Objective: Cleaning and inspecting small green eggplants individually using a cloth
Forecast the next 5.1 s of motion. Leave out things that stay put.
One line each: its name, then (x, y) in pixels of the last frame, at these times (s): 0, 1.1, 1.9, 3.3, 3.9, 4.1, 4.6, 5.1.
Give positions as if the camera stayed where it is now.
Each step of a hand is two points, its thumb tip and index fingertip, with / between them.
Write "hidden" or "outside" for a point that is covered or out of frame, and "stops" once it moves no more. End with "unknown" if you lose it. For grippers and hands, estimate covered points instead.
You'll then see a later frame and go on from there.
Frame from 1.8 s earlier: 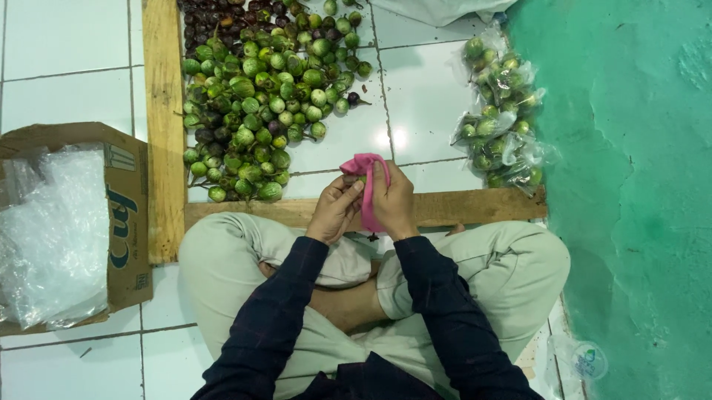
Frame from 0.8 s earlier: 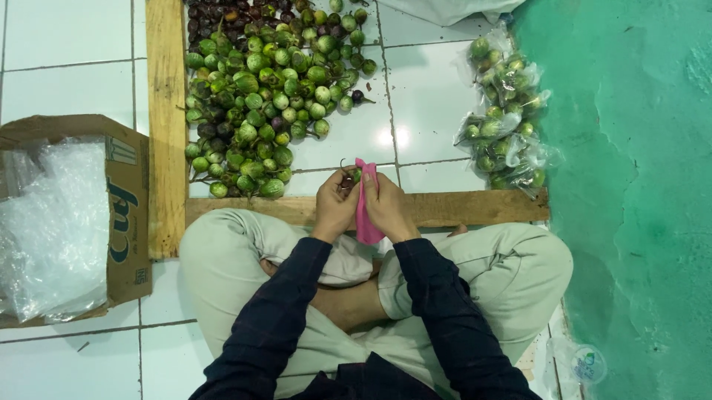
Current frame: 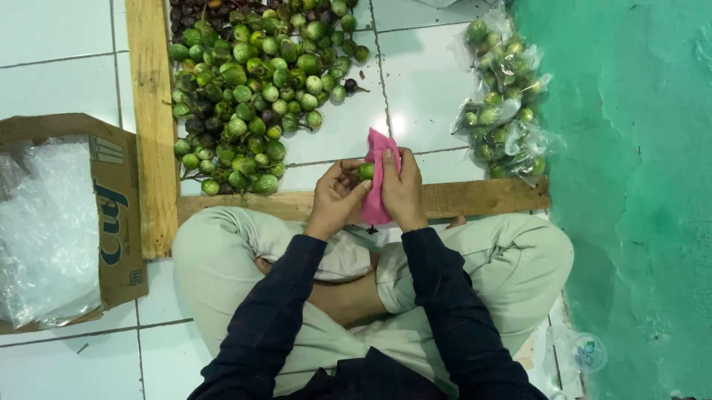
pink cloth: (379, 176) (375, 179) (372, 184) (380, 178) (371, 172) (364, 180) (378, 181) (393, 171)
left hand: (370, 182)/(363, 163) (364, 190)/(366, 167) (371, 187)/(367, 167) (374, 185)/(372, 162) (361, 172)/(357, 157) (353, 170)/(356, 159) (349, 167)/(350, 156) (369, 168)/(357, 158)
right hand: (389, 150)/(385, 154) (375, 162)/(375, 170) (372, 159)/(368, 164) (391, 155)/(380, 158) (381, 153)/(366, 146) (366, 160)/(360, 164) (380, 162)/(379, 169) (392, 154)/(391, 151)

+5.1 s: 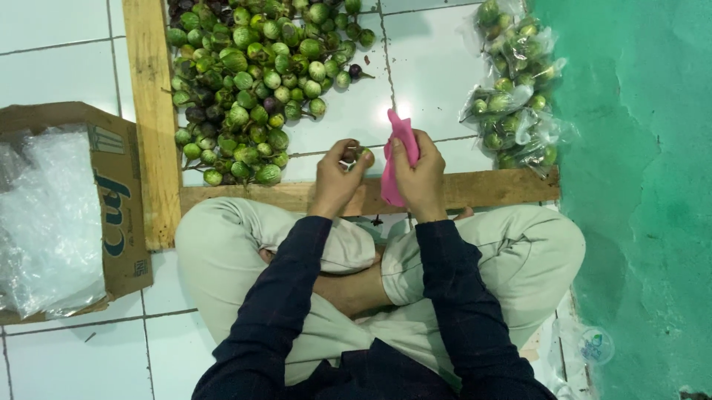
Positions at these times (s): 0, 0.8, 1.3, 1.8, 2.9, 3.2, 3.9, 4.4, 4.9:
pink cloth: (397, 158) (402, 156) (412, 147) (402, 144) (388, 154) (379, 157) (377, 148) (392, 146) (396, 141)
small yellowish-green eggplant: (358, 154) (371, 170) (371, 168) (371, 168) (371, 168) (371, 168) (371, 168) (371, 168) hidden
long-stemmed green eggplant: hidden hidden hidden hidden (358, 144) hidden hidden hidden (382, 148)
left hand: (372, 155)/(360, 144) (372, 172)/(373, 159) (336, 157)/(333, 145) (314, 125)/(316, 101) (366, 157)/(358, 134) (388, 176)/(379, 152) (382, 169)/(377, 155) (384, 159)/(385, 137) (377, 158)/(386, 133)
right hand: (396, 140)/(395, 137) (404, 137)/(405, 132) (417, 130)/(415, 124) (405, 131)/(404, 125) (396, 136)/(387, 133) (377, 147)/(375, 140) (379, 148)/(371, 135) (380, 140)/(385, 140) (398, 132)/(388, 139)

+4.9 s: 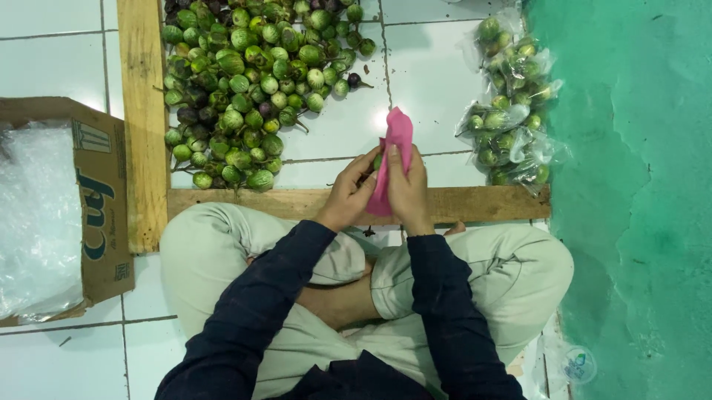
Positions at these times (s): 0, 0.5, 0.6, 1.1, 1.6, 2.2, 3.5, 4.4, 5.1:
pink cloth: (393, 156) (390, 152) (391, 156) (388, 158) (385, 156) (394, 166) (377, 159) (377, 155) (390, 155)
left hand: (373, 172)/(383, 147) (383, 181)/(379, 147) (384, 179)/(381, 151) (374, 167)/(381, 151) (382, 178)/(382, 162) (388, 178)/(386, 151) (379, 175)/(383, 164) (371, 164)/(380, 162) (375, 153)/(379, 150)
right hand: (395, 147)/(385, 154) (390, 152)/(384, 162) (392, 148)/(384, 159) (394, 148)/(385, 155) (392, 147)/(388, 168) (404, 143)/(392, 163) (381, 150)/(376, 141) (386, 144)/(377, 151) (403, 144)/(385, 153)

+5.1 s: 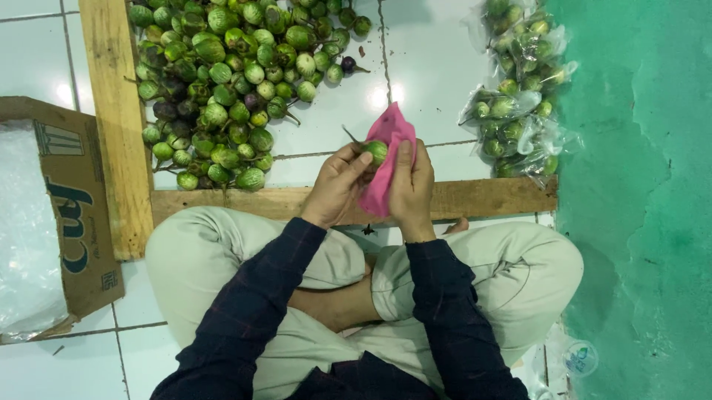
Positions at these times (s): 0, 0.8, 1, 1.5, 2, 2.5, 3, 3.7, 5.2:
pink cloth: (389, 156) (406, 156) (403, 158) (348, 211) (338, 223) (409, 193) (395, 188) (423, 182) (382, 187)
long-stemmed green eggplant: (375, 152) (374, 175) (365, 162) (330, 170) (340, 191) (349, 209) stops
left hand: (373, 152)/(377, 147) (381, 183)/(375, 162) (366, 163)/(361, 157) (321, 160)/(334, 165) (333, 171)/(334, 173) (363, 212)/(349, 199) (359, 211)/(344, 197) (340, 171)/(327, 159) (371, 189)/(374, 163)
right hand: (403, 145)/(384, 153) (426, 142)/(412, 156) (400, 157)/(400, 143) (351, 210)/(341, 198) (339, 233)/(338, 201) (416, 178)/(417, 170) (400, 176)/(406, 164) (429, 173)/(435, 162) (373, 179)/(372, 173)

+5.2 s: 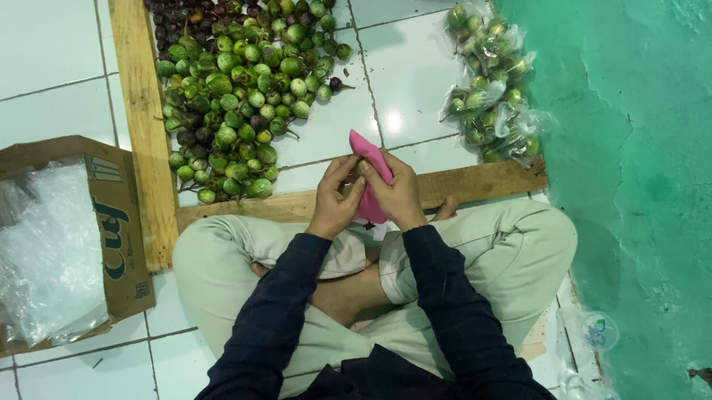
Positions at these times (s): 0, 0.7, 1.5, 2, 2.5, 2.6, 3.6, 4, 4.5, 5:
pink cloth: (372, 172) (371, 171) (376, 175) (364, 192) (400, 172) (401, 172) (398, 164) (389, 154) (379, 170) (369, 175)
small yellowish-green eggplant: (361, 176) (361, 176) (361, 176) (361, 176) (361, 176) (361, 176) (360, 173) (364, 171) (371, 168) (353, 153)
small pale green eggplant: hidden (362, 172) (363, 180) (348, 184) (331, 210) stops
left hand: (363, 177)/(362, 153) (361, 180)/(361, 158) (369, 186)/(359, 160) (342, 185)/(344, 175) (339, 214)/(323, 202) (344, 216)/(325, 200) (366, 176)/(363, 164) (381, 164)/(382, 144) (377, 180)/(372, 154) (365, 173)/(356, 152)
right hand: (362, 166)/(362, 162) (366, 166)/(366, 166) (372, 159)/(373, 156) (367, 164)/(366, 176) (410, 147)/(404, 155) (413, 145)/(405, 155) (406, 142)/(400, 146) (391, 145)/(397, 135) (387, 152)/(380, 156) (362, 159)/(365, 157)

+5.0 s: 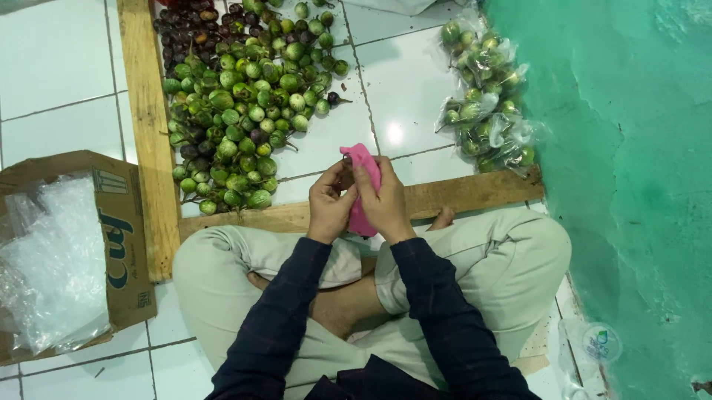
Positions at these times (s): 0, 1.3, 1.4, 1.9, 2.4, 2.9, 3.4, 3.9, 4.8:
pink cloth: (363, 183) (341, 157) (333, 160) (390, 173) (404, 182) (402, 185) (397, 186) (378, 194) (303, 260)
small yellowish-green eggplant: (348, 162) hidden hidden (365, 198) (375, 217) (373, 214) (371, 213) (362, 215) (362, 215)
left hand: (361, 181)/(352, 161) (351, 175)/(356, 171) (341, 169)/(345, 166) (379, 198)/(364, 196) (380, 225)/(371, 204) (379, 223)/(367, 196) (380, 221)/(365, 191) (352, 212)/(340, 196) (108, 278)/(90, 276)
right hand: (356, 168)/(359, 165) (349, 175)/(345, 161) (343, 181)/(339, 167) (400, 157)/(399, 147) (402, 158)/(402, 149) (396, 164)/(401, 153) (398, 194)/(403, 175) (388, 185)/(398, 169) (128, 282)/(122, 277)

